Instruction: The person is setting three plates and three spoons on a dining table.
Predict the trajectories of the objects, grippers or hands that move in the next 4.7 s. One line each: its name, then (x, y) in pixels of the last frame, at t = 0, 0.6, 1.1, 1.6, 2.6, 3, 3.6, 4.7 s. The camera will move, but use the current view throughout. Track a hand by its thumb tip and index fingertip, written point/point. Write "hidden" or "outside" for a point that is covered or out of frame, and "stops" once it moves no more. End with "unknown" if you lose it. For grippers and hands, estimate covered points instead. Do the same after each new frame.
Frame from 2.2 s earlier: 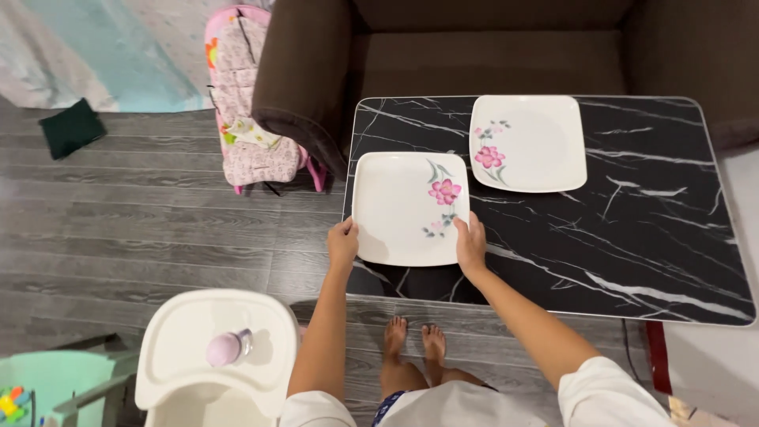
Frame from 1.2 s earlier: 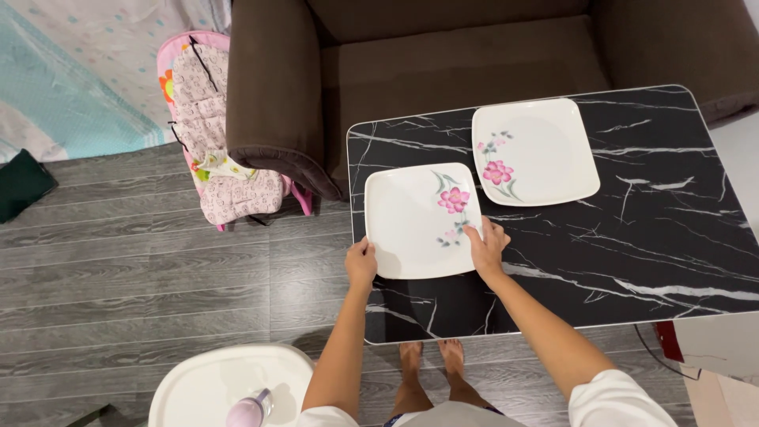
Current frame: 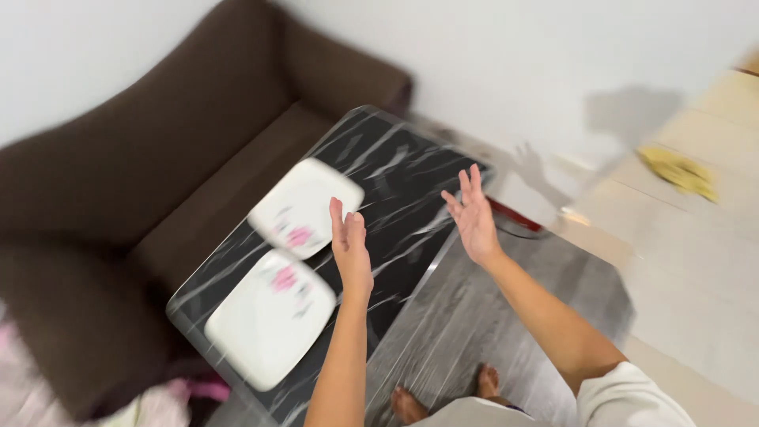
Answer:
left hand: (355, 217)/(333, 200) (732, 147)/(711, 125) outside outside outside outside outside outside
right hand: (483, 192)/(475, 166) outside outside outside outside outside outside outside

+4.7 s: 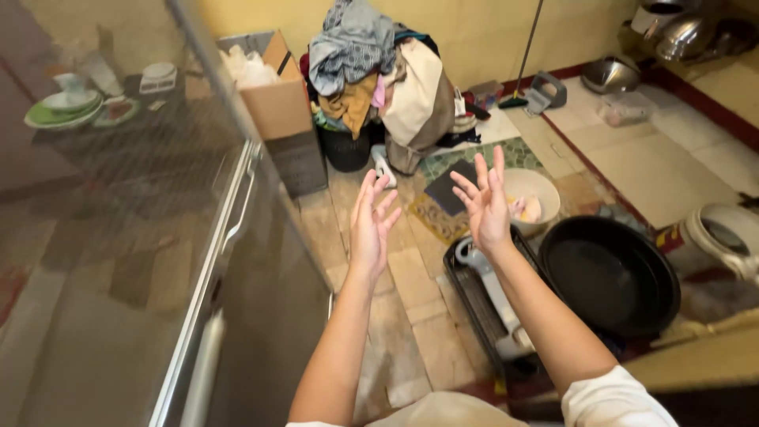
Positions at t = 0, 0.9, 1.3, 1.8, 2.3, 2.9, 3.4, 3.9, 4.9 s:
left hand: (367, 191)/(373, 172) (445, 30)/(454, 29) outside outside outside outside outside outside outside
right hand: (494, 172)/(498, 147) (533, 39)/(542, 35) (584, 3)/(597, 1) outside outside outside outside outside outside

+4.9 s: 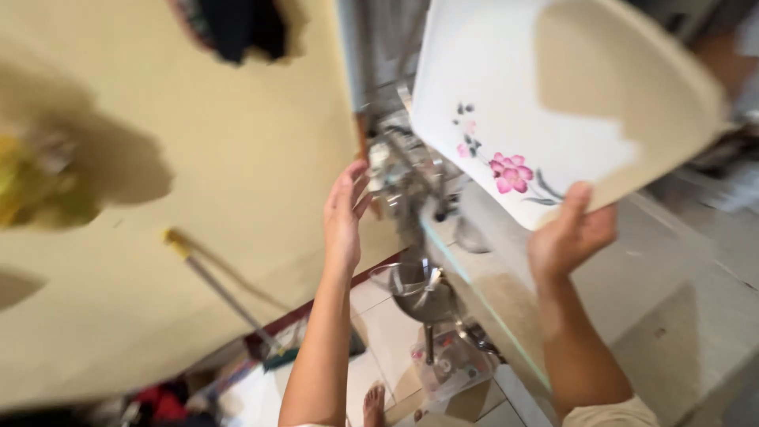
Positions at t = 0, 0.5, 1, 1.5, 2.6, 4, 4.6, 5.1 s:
square white plate with pink flowers: (557, 101) (214, 231) outside outside hidden hidden hidden hidden
left hand: (344, 178)/(361, 163) (110, 316)/(113, 281) outside outside unknown
right hand: (581, 186)/(581, 177) (295, 208)/(284, 203) outside outside unknown

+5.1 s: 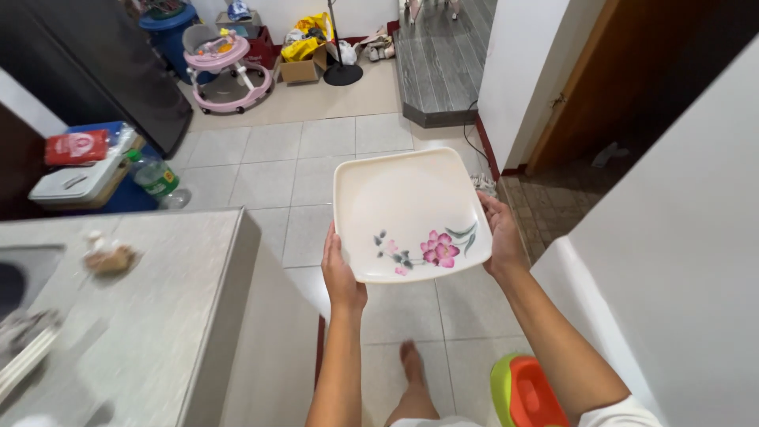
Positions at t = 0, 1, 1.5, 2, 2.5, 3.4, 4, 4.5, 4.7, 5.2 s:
square white plate with pink flowers: (410, 215) (412, 33) outside outside outside outside outside outside outside outside
left hand: (335, 238)/(338, 220) (367, 37)/(368, 38) outside outside outside outside outside outside outside outside
right hand: (495, 198)/(470, 189) (463, 18)/(449, 20) outside outside outside outside outside outside outside outside

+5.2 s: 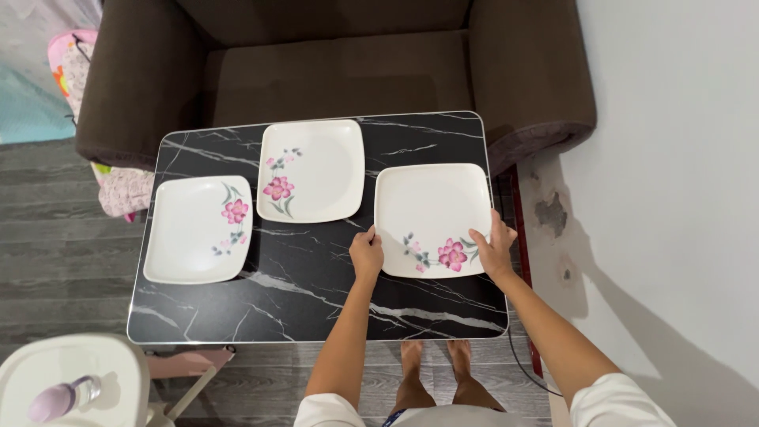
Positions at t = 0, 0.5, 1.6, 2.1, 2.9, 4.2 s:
left hand: (377, 233)/(374, 224) (442, 231)/(427, 203) outside outside outside outside
right hand: (470, 230)/(486, 207) (558, 241)/(569, 220) outside unknown

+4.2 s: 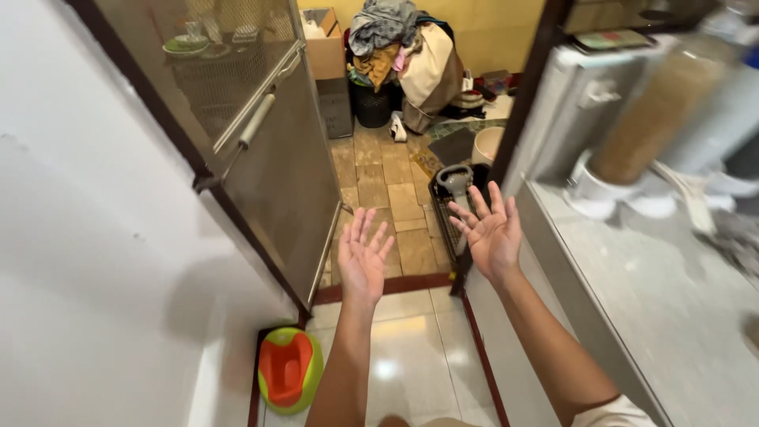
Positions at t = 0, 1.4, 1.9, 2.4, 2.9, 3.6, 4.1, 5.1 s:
left hand: (345, 227)/(362, 209) (379, 35)/(391, 35) (429, 0)/(440, 3) outside outside outside outside outside
right hand: (513, 197)/(492, 179) (453, 33)/(450, 31) (484, 8)/(490, 8) outside outside outside outside outside

